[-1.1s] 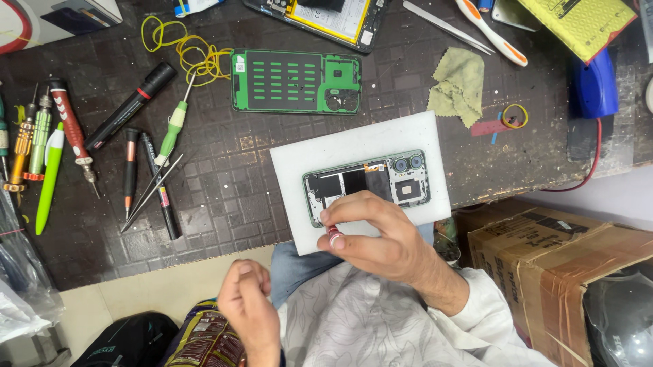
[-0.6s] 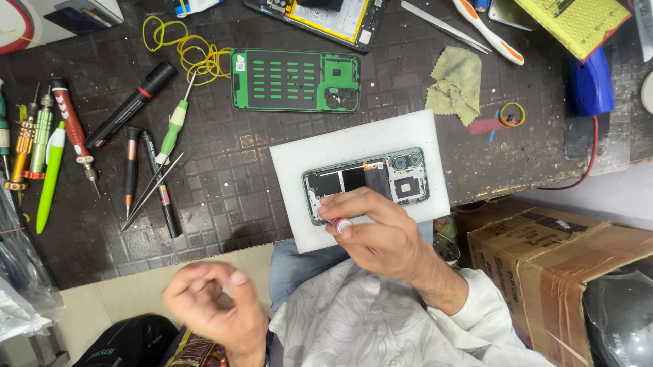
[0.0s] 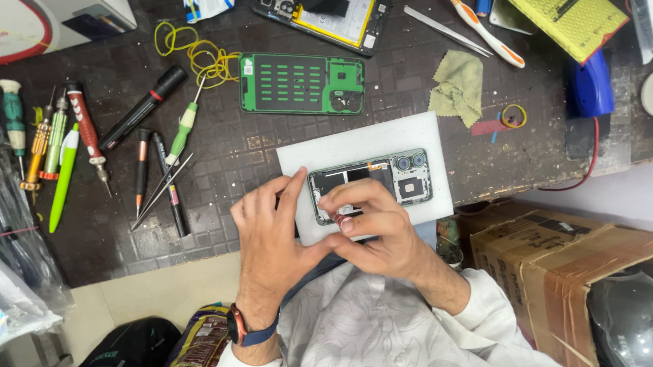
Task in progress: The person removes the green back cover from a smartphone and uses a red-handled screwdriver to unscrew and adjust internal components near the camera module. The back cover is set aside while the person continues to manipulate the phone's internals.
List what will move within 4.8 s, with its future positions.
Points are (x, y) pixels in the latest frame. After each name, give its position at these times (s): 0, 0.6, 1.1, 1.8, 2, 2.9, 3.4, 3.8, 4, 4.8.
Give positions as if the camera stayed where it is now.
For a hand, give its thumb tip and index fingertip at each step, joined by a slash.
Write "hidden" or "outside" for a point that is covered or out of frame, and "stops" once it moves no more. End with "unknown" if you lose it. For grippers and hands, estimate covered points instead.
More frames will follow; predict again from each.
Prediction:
red-handled precision screwdriver: (342, 219) (350, 208) (368, 190) (376, 175) (370, 181) (358, 194) (330, 216) (331, 212) (333, 212) (327, 216)
left hand: (341, 235)/(300, 171) (341, 228)/(306, 176) (330, 218)/(318, 204) (329, 213)/(319, 208) (318, 213)/(314, 207) (308, 204)/(304, 196) stops
right hand: (332, 232)/(346, 220) (344, 215)/(355, 204) (365, 196)/(396, 168) (378, 177)/(414, 146) (370, 186)/(405, 159) (351, 200)/(380, 181) (322, 223)/(334, 216) (320, 223)/(335, 219) (331, 216)/(344, 211) (323, 227)/(341, 215)

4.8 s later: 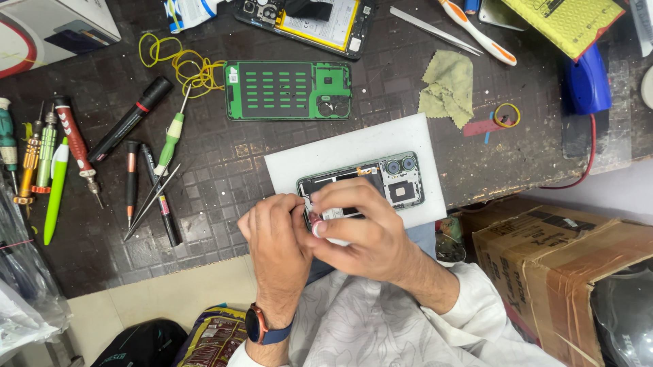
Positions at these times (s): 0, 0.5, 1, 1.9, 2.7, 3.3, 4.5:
red-handled precision screwdriver: (316, 223) (325, 225) (329, 229) (328, 217) (315, 219) (354, 186) (342, 168)
left hand: (301, 211)/(298, 200) (302, 209)/(297, 201) (299, 209)/(296, 201) (300, 207)/(297, 199) (304, 208)/(301, 196) (313, 212)/(304, 197) (320, 211)/(306, 199)
right hand: (314, 234)/(329, 222) (310, 238)/(326, 233) (322, 228)/(336, 226) (323, 227)/(343, 216) (318, 225)/(321, 219) (362, 187)/(391, 167) (343, 174)/(369, 159)

